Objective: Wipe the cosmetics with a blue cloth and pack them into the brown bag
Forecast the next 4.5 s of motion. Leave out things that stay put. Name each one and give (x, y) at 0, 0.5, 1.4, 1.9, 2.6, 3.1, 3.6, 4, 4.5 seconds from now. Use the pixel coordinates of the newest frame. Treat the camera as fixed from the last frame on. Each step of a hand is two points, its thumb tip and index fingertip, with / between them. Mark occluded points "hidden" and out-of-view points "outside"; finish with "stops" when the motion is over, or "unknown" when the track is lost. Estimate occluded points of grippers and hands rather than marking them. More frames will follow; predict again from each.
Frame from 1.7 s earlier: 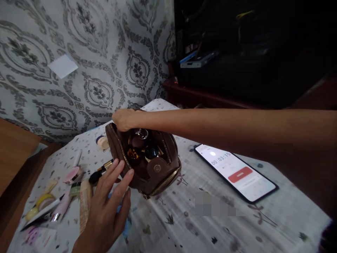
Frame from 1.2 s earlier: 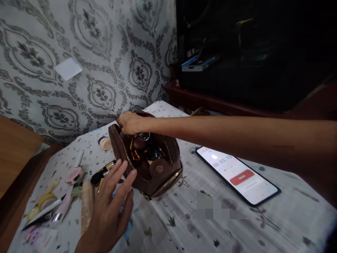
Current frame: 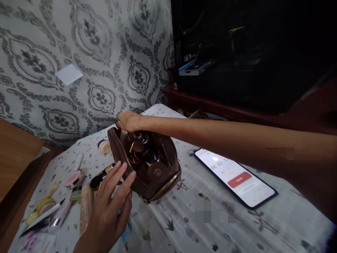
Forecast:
powder jar with navy lid: (104, 146) (104, 146) (104, 146) (104, 146) (104, 146) (104, 146) (108, 151) (104, 157) (104, 157)
slim white cosmetic stick: (79, 162) (79, 162) (79, 162) (79, 162) (79, 162) (92, 153) (90, 157) (88, 161) (85, 167)
left hand: (125, 189)/(136, 173) (126, 190)/(137, 173) (107, 205)/(111, 185) (74, 195)/(74, 188) (77, 172)/(74, 170) (92, 154)/(92, 151) (107, 158)/(106, 148) (90, 155)/(91, 146) (93, 162)/(92, 158)
right hand: (121, 127)/(123, 130) (123, 125)/(122, 129) (122, 221)/(134, 232) (103, 225)/(98, 212) (101, 225)/(100, 214) (100, 224)/(100, 215) (101, 223)/(100, 216) (101, 222)/(101, 216) (103, 222)/(103, 214)

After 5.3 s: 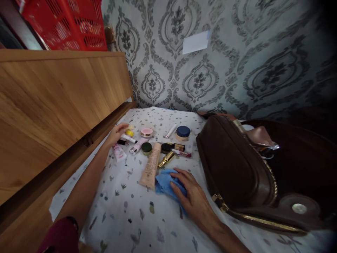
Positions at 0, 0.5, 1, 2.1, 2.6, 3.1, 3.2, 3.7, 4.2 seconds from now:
blue cloth: (167, 182) (167, 182) (167, 182) (167, 182) (167, 182) (173, 177) stops
black mascara tube with silver end: (123, 142) (123, 142) (123, 142) (123, 142) (123, 142) (117, 139) (117, 139) (133, 142) (149, 155)
slim cream-colored tube: (128, 128) (127, 130) (125, 125) (119, 134) (119, 136) (114, 132) (114, 134) (129, 136) (143, 147)
left hand: (125, 130)/(128, 126) (123, 132)/(121, 130) (124, 130)/(122, 128) (119, 136)/(117, 137) (117, 143)/(118, 141) (113, 141)/(113, 141) (112, 141)/(112, 141) (127, 144)/(124, 143) (141, 154)/(137, 153)
right hand: (172, 182)/(168, 176) (172, 182)/(168, 176) (171, 183)/(168, 176) (171, 182)/(168, 176) (171, 183)/(168, 175) (177, 178)/(174, 171) (176, 178)/(175, 167) (176, 180)/(174, 171) (176, 180)/(174, 165)

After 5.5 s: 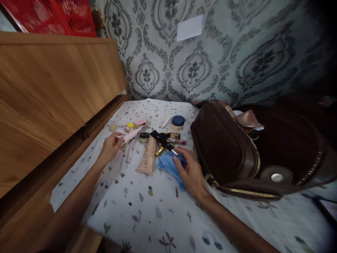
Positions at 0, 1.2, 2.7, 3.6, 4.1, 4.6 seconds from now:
blue cloth: (170, 165) (179, 171) (147, 141) (165, 165) (157, 154) (150, 143)
black mascara tube with silver end: (164, 143) (175, 140) (161, 161) (177, 167) (167, 162) (178, 160)
long pink tube with silver cap: (132, 135) (131, 146) stops
left hand: (124, 139)/(123, 136) (173, 172)/(171, 173) (153, 138)/(146, 142) (160, 164)/(172, 157) unknown
right hand: (174, 156)/(173, 149) (180, 152)/(180, 147) (170, 175)/(167, 166) (179, 169)/(178, 172) (187, 171)/(183, 168) (205, 186)/(193, 174)

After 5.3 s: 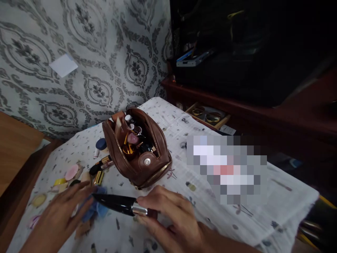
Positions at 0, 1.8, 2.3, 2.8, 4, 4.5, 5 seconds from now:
blue cloth: (96, 207) (96, 191) stops
black mascara tube with silver end: (121, 204) hidden hidden (139, 132) hidden hidden hidden
left hand: (90, 204)/(95, 190) (124, 130)/(127, 115) (107, 150)/(114, 144) (94, 181)/(103, 172) (137, 154)/(133, 157) (147, 155)/(144, 148) (151, 156)/(145, 148)

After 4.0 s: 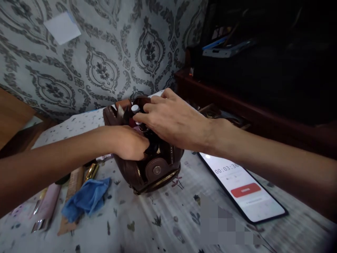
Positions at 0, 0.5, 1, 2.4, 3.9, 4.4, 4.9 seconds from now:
left hand: (142, 155)/(136, 156) (152, 155)/(148, 146) (157, 158)/(149, 146) unknown

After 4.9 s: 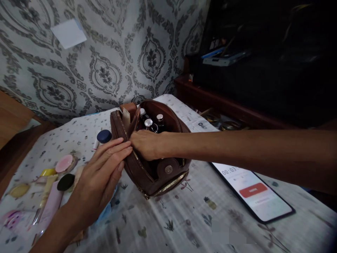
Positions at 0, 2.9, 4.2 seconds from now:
left hand: (120, 162)/(134, 151) (120, 163)/(137, 144) (22, 219)/(38, 200)

